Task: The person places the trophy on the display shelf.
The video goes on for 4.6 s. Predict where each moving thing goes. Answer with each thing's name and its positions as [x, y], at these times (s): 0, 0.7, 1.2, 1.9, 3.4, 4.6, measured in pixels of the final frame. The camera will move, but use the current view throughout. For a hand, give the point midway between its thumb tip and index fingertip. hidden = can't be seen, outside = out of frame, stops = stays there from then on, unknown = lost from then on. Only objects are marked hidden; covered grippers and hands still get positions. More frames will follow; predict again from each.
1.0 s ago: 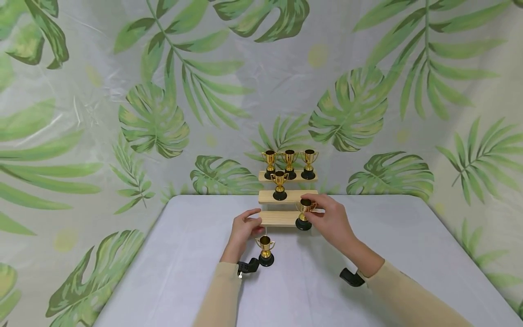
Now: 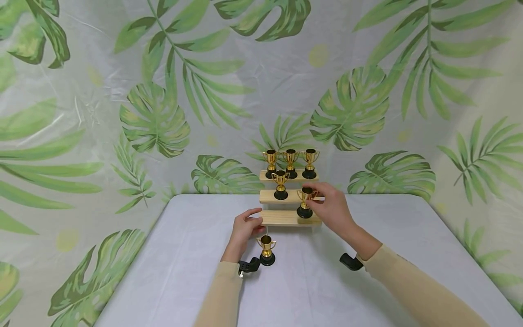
small gold trophy with black base: [306, 203] [304, 198] [304, 192] [302, 186] stops
right hand: [307, 193] [306, 188] [305, 182] [303, 177] [303, 176] [313, 194]

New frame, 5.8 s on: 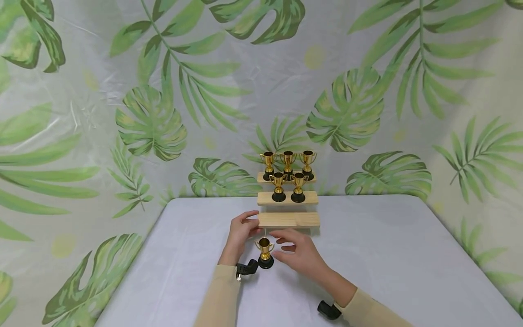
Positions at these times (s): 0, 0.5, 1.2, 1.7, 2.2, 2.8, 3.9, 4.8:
small gold trophy with black base: [265, 253] [265, 252] [265, 252] [265, 254] [266, 256] [267, 255] [274, 248] [282, 243]
right hand: [275, 242] [270, 244] [268, 243] [268, 246] [268, 247] [269, 246] [275, 240] [282, 234]

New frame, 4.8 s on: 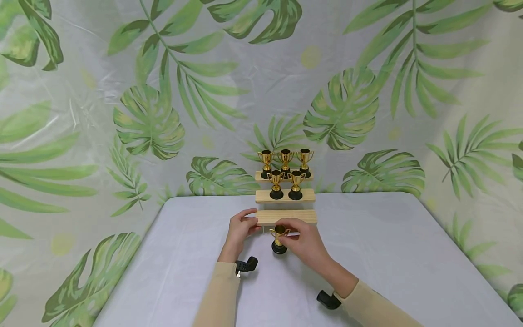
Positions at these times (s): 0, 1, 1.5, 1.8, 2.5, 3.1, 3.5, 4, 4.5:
small gold trophy with black base: [279, 240] [285, 231] [287, 223] [288, 219] [289, 212] [289, 208] stops
right hand: [280, 230] [285, 221] [288, 215] [290, 211] [291, 202] [289, 198] stops

